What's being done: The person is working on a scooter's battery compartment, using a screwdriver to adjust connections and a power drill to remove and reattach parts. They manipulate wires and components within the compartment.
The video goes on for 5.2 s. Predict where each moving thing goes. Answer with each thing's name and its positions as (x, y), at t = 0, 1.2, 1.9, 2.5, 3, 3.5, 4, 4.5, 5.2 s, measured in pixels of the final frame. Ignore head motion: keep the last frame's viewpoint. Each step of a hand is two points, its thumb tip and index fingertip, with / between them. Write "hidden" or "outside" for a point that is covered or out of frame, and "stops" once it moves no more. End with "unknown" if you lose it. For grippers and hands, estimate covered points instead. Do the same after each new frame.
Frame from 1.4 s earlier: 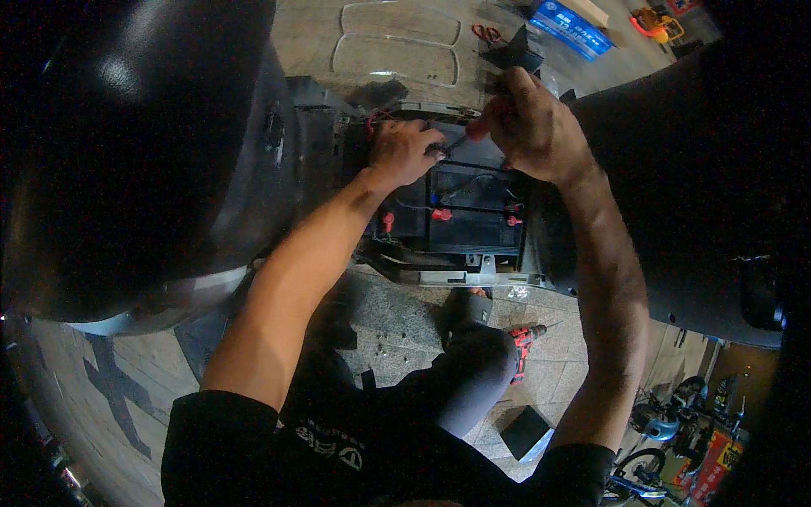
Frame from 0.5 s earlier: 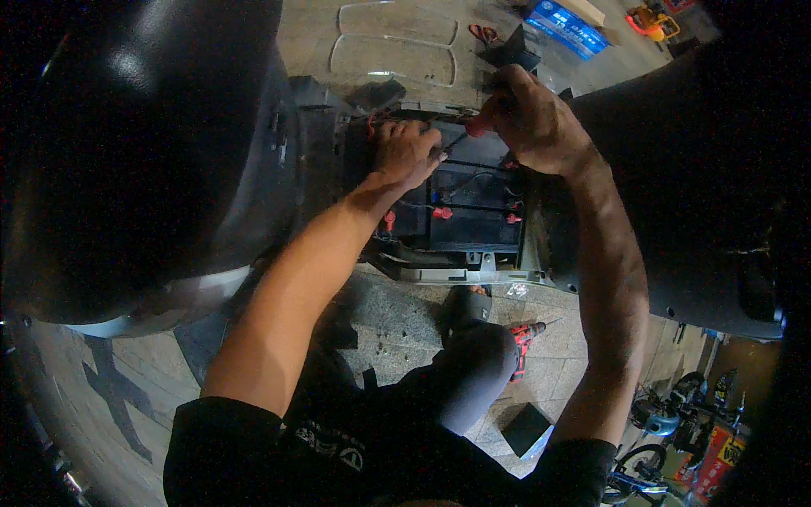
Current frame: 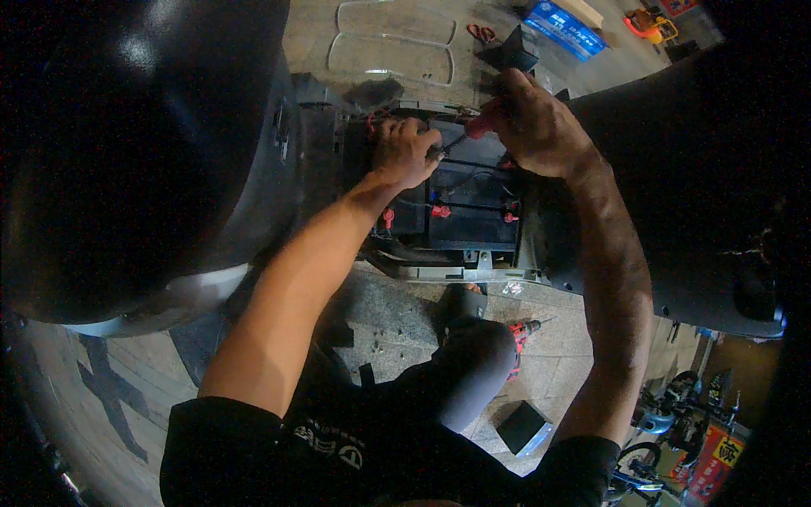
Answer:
right hand: (491, 115)/(491, 94) (512, 109)/(509, 90) (502, 112)/(510, 92) (514, 116)/(521, 97) (507, 125)/(502, 104) (505, 122)/(503, 96) (520, 74)/(498, 76) (518, 73)/(498, 93) (522, 72)/(512, 95)

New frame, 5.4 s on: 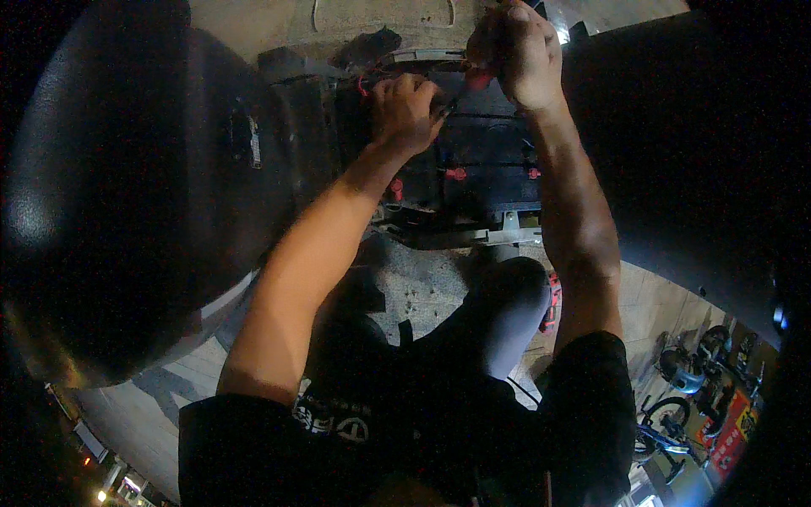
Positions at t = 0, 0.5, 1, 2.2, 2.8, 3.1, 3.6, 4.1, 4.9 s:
red-handled screwdriver: (476, 79) (474, 72) (464, 78) (480, 73) (471, 83) (479, 68) hidden hidden (513, 111)
left hand: (442, 108)/(434, 85) (444, 112)/(438, 89) (442, 113)/(435, 93) (440, 115)/(435, 93) (439, 115)/(431, 93) (436, 121)/(431, 105) (449, 103)/(447, 88) (450, 109)/(451, 93) (445, 115)/(443, 99)
right hand: (515, 6)/(513, 37) (524, 2)/(488, 24) outside/(478, 23) (553, 21)/(507, 22) (518, 26)/(489, 35) (519, 2)/(500, 14) (480, 109)/(478, 98) (475, 102)/(475, 96) (459, 106)/(463, 103)

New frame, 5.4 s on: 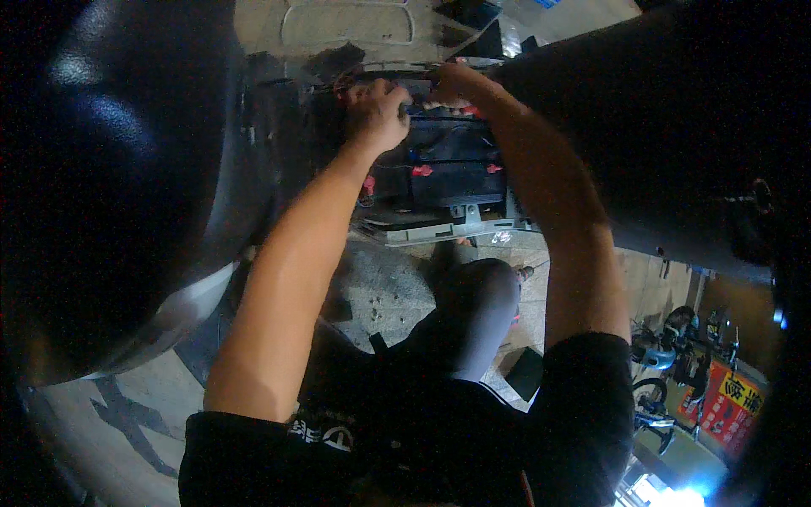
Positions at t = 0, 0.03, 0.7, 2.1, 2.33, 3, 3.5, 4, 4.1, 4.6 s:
red-handled screwdriver: (471, 110) (471, 110) (471, 110) (471, 110) (471, 110) (408, 268) (413, 284) (411, 293) (415, 297) (412, 304)
left hand: (400, 113)/(401, 101) (401, 112)/(403, 100) (435, 130)/(457, 112) (448, 138)/(454, 99) (450, 135)/(452, 99) (411, 291)/(405, 265) (416, 308)/(406, 287) (401, 313)/(400, 296) (402, 316)/(401, 299) (399, 320)/(422, 301)
right hand: (428, 100)/(430, 92) (433, 97)/(436, 88) (462, 116)/(465, 111) (474, 153)/(473, 123) (490, 109)/(493, 101) (486, 114)/(487, 106) (476, 106)/(480, 96) (475, 107)/(480, 100) (467, 106)/(475, 99) (478, 115)/(482, 94)

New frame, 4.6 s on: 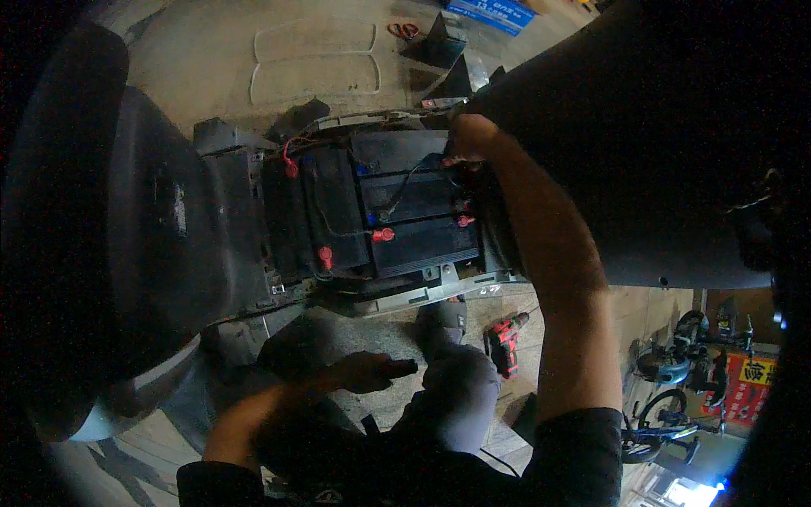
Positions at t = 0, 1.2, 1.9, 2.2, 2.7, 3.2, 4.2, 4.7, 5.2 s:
left hand: (389, 385)/(411, 364) (387, 371)/(406, 353) (399, 369)/(416, 352) (391, 369)/(405, 350) (396, 375)/(400, 361) (382, 393)/(387, 377) (380, 388)/(385, 371) (376, 388)/(378, 377) (369, 372)/(366, 363)
right hand: (452, 166)/(454, 144) (440, 168)/(450, 153) (447, 167)/(452, 152) (443, 163)/(446, 144) (445, 144)/(440, 128) (411, 185)/(424, 169) (451, 173)/(458, 152) (400, 196)/(421, 161) (407, 174)/(426, 163)

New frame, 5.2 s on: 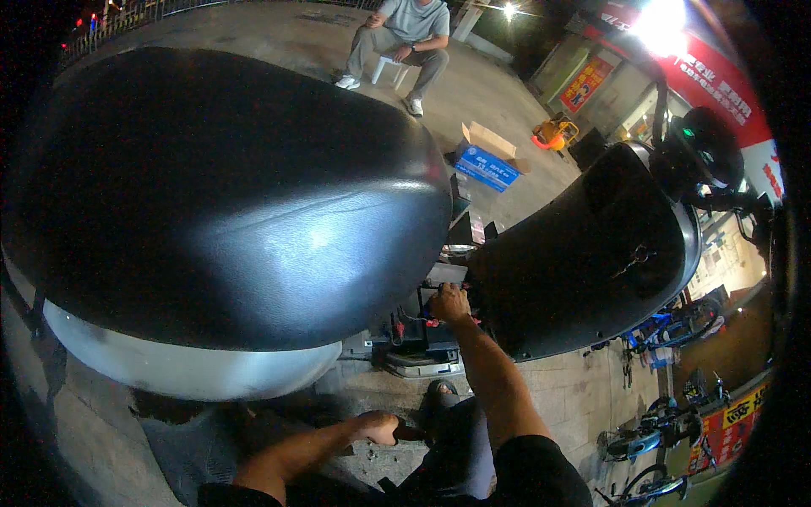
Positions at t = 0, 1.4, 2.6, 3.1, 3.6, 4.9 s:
red-handled screwdriver: (408, 433) (398, 446) hidden hidden (415, 466) (415, 466)
scooter keys on a ring: (635, 259) (635, 259) (635, 259) (635, 259) (624, 262) (618, 257)
left hand: (385, 439)/(380, 434) (396, 457)/(391, 443) (352, 476)/(332, 459) (404, 429)/(395, 417) (443, 478)/(432, 473) outside
right hand: (428, 293)/(439, 288) (417, 446)/(403, 428) (375, 479)/(367, 467) (517, 347)/(510, 347) (635, 256)/(617, 267) (461, 451)/(458, 455)

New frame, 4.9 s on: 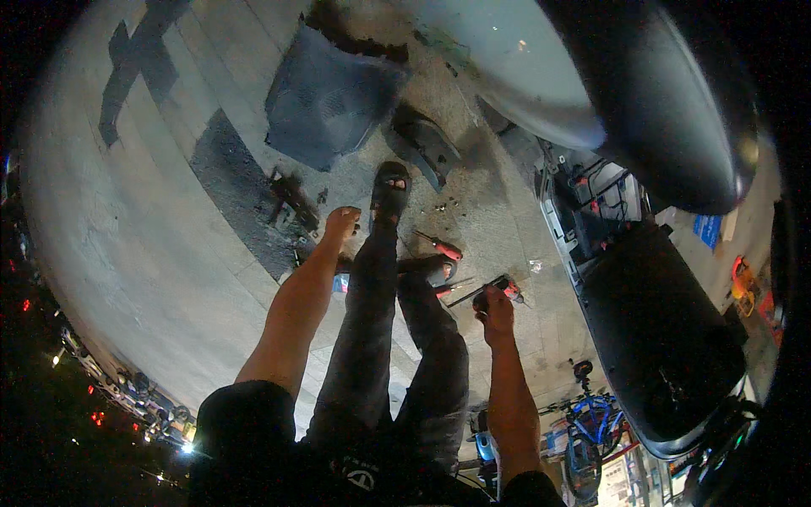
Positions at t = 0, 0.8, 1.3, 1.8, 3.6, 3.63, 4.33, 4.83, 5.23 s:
black rubber floor mat: (332, 95) (331, 93) (332, 95) (249, 194) (317, 99) stops
grey metal bracket: (284, 209) (284, 209) (284, 209) (284, 209) (284, 209) (284, 209) (268, 234) (269, 230) (273, 226)
left hand: (357, 210)/(357, 212) (295, 151)/(304, 147) (291, 149)/(292, 141) (209, 291)/(196, 276) (305, 192)/(307, 193) (297, 207)/(300, 208) (283, 229)/(285, 238) (292, 214)/(295, 221) (287, 224)/(288, 225)
right hand: (490, 288)/(483, 287) (442, 176)/(454, 162) (444, 179)/(453, 165) (506, 211)/(512, 199) (574, 155)/(585, 145) (569, 151)/(580, 140) (490, 49)/(497, 37) (492, 54)/(498, 44) (542, 136)/(549, 127)

